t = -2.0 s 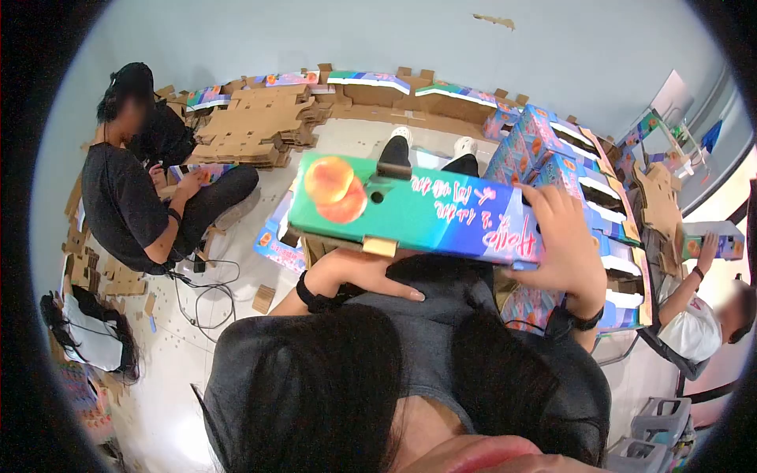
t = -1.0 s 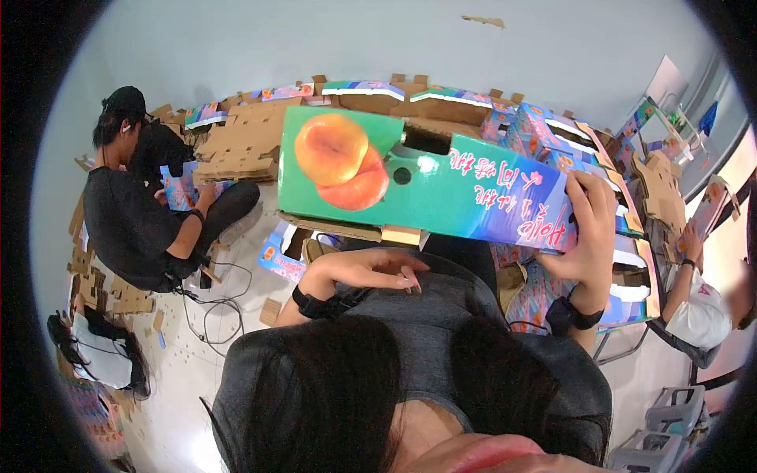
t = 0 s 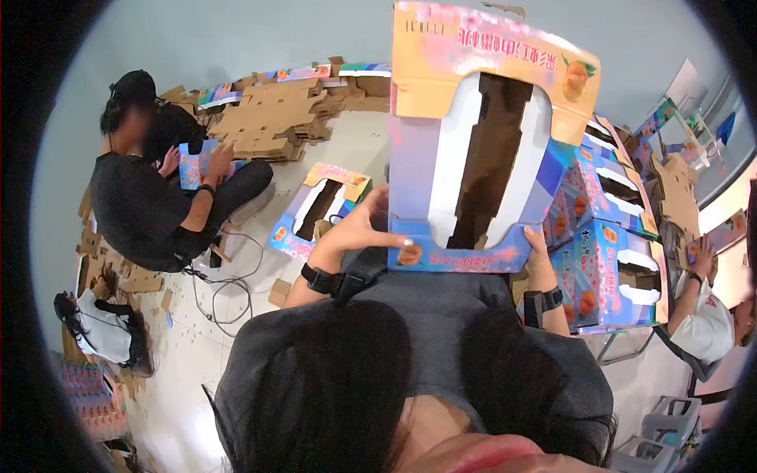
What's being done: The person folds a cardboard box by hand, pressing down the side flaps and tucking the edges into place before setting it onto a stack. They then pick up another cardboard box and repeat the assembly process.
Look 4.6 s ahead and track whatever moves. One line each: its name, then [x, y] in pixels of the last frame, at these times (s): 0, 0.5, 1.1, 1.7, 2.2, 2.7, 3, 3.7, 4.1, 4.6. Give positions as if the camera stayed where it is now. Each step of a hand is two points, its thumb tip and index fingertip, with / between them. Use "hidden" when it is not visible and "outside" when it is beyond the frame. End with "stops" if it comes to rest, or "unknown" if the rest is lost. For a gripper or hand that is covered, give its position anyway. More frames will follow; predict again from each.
colorful peach-print cardboard box: [483, 148] [488, 154] [522, 164] [553, 187] [566, 207] [570, 216] [567, 207] [530, 145] [492, 146] [476, 145]
left hand: [406, 241]/[400, 188] [406, 251]/[401, 194] [405, 261]/[405, 193] [416, 274]/[420, 197] [426, 283]/[433, 189] [424, 279]/[431, 198] [427, 274]/[426, 199] [416, 232]/[411, 195] [404, 223]/[400, 204] [392, 210]/[392, 207]
right hand: [522, 228]/[521, 206] [522, 240]/[522, 213] [537, 249]/[539, 216] [623, 273]/[617, 241] [636, 277]/[631, 242] [643, 278]/[634, 246] [638, 250]/[621, 231] [492, 254]/[508, 229] [479, 258]/[483, 218] [469, 241]/[474, 208]

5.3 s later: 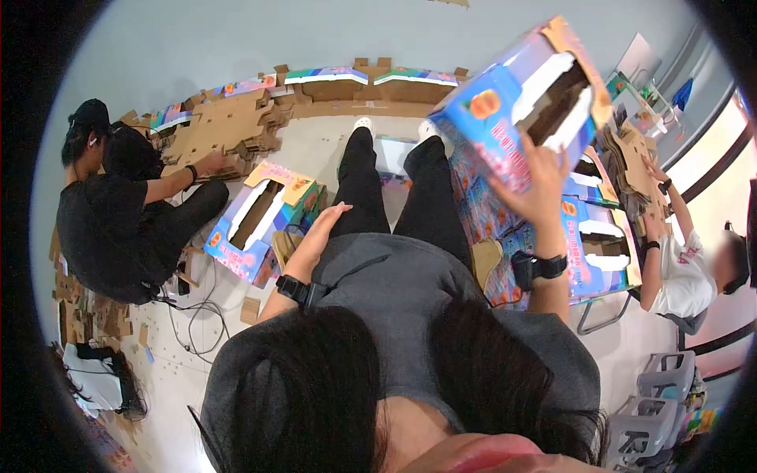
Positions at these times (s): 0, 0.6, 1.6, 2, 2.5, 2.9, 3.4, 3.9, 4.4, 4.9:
colorful peach-print cardboard box: [532, 109] [576, 147] [565, 146] stops
colorful peach-print cardboard box: [260, 219] [260, 219] [260, 219] [260, 219] [253, 219] [248, 234] [244, 227] [214, 140] [367, 102] [404, 181]
left hand: [338, 207]/[350, 207] [344, 211]/[351, 209] [251, 194]/[259, 186] [248, 236]/[239, 234] [280, 265]/[250, 243] [284, 277]/[254, 256] [273, 246]/[242, 238] [257, 195]/[213, 174] [344, 209]/[309, 156] [365, 255]/[377, 196]
right hand: [496, 181]/[523, 132] [549, 147]/[563, 134] [401, 249]/[404, 218] [402, 247]/[404, 217] [399, 245]/[403, 215] [402, 244]/[405, 215] [401, 245]/[406, 215] [407, 246]/[412, 218] [494, 184]/[500, 188] [437, 204]/[450, 197]

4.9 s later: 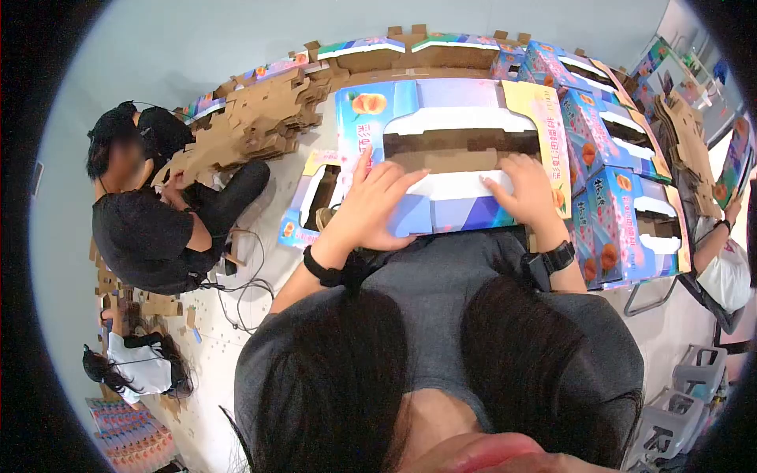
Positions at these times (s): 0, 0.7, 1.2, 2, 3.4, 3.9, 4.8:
colorful peach-print cardboard box: [452, 156] [455, 156] [451, 136] [468, 150] [467, 174] [465, 176] [390, 118]
left hand: [412, 235]/[424, 171] [448, 237]/[463, 176] [408, 188]/[394, 152] [425, 142]/[406, 100] [424, 205]/[399, 156] [429, 207]/[390, 97] [272, 152]/[271, 120]
right hand: [489, 177]/[502, 169] [481, 161]/[495, 164] [473, 166]/[492, 171] [486, 216]/[508, 205] [567, 208]/[588, 173] [562, 211]/[587, 171] [471, 218]/[474, 190]

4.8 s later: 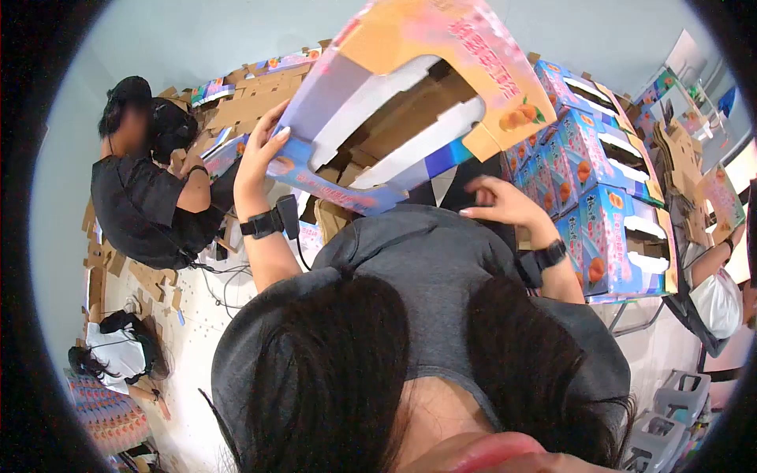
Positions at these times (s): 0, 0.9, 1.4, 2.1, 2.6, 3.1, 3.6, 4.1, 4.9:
colorful peach-print cardboard box: [402, 112] [357, 87] [435, 124] [416, 119] [417, 119] [419, 120] [430, 119] [479, 103] [625, 137]
left hand: [286, 132]/[287, 104] [247, 159]/[247, 143] [359, 159]/[361, 141] [352, 165]/[353, 150] [355, 161]/[355, 147] [351, 154]/[357, 158] [363, 137]/[376, 147] [353, 147]/[380, 165] [360, 153]/[383, 171]
right hand: [466, 217]/[471, 193] [407, 167]/[410, 116] [482, 173]/[472, 164] [425, 218]/[426, 183] [419, 222]/[431, 190] [415, 225]/[421, 185] [416, 218]/[416, 167] [440, 201]/[455, 145] [607, 119]/[630, 122]

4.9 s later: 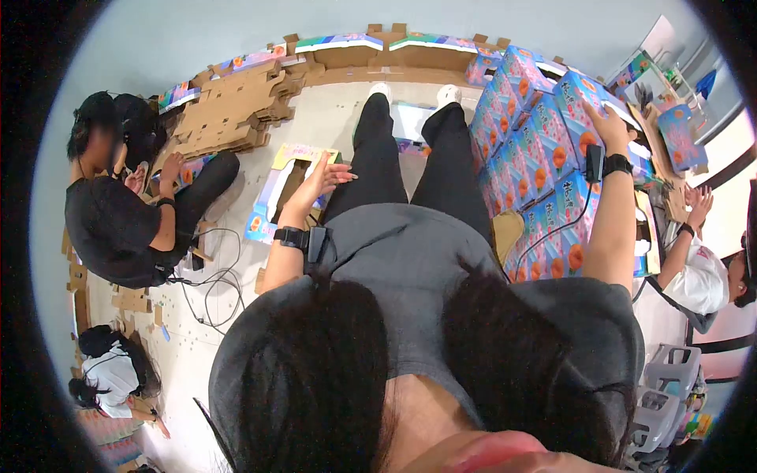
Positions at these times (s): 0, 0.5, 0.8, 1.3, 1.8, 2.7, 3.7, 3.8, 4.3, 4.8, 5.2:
colorful peach-print cardboard box: [287, 193] [287, 193] [287, 193] [287, 193] [287, 193] [290, 181] [286, 141] [281, 124] [327, 81] [401, 159] [398, 167]
left hand: [326, 153]/[351, 169] [328, 154]/[351, 170] [327, 154]/[350, 170] [277, 164]/[285, 161] [284, 228]/[286, 229] [312, 241]/[294, 228] [267, 160]/[281, 169] [261, 151]/[272, 157] [307, 132]/[307, 113] [353, 223]/[354, 169] [347, 219]/[354, 174]
right hand: [583, 104]/[607, 107] [577, 121]/[585, 103] [574, 117]/[578, 96] [424, 185]/[427, 170] [443, 150]/[441, 144] [492, 185]/[492, 187] [494, 188]/[495, 187] [494, 190]/[496, 190] [497, 181]/[499, 179] [536, 152]/[543, 146] [452, 175]/[462, 150]

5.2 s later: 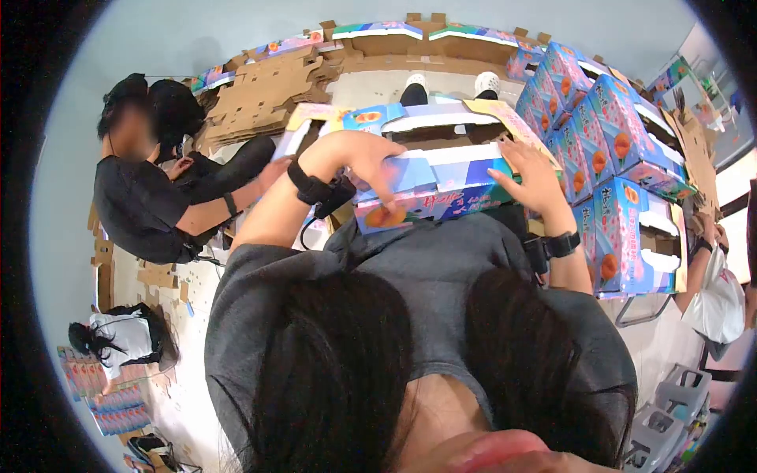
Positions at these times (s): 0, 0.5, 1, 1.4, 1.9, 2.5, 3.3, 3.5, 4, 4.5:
colorful peach-print cardboard box: [444, 163] [453, 168] [447, 166] [448, 164] [453, 165] [455, 158] [442, 127] [445, 130] [424, 123] [432, 121]
left hand: [387, 212]/[395, 166] [460, 211]/[464, 140] [445, 219]/[451, 159] [444, 216]/[451, 160] [445, 215]/[452, 160] [385, 170]/[364, 113] [341, 142]/[342, 135] [372, 158]/[358, 132] [370, 135]/[378, 138] [373, 138]/[381, 139]
right hand: [495, 173]/[505, 149] [491, 193]/[513, 176] [486, 219]/[494, 156] [488, 219]/[495, 160] [488, 218]/[496, 160] [489, 214]/[499, 157] [493, 197]/[489, 138] [499, 181]/[494, 133] [415, 199]/[395, 132] [407, 197]/[385, 139]

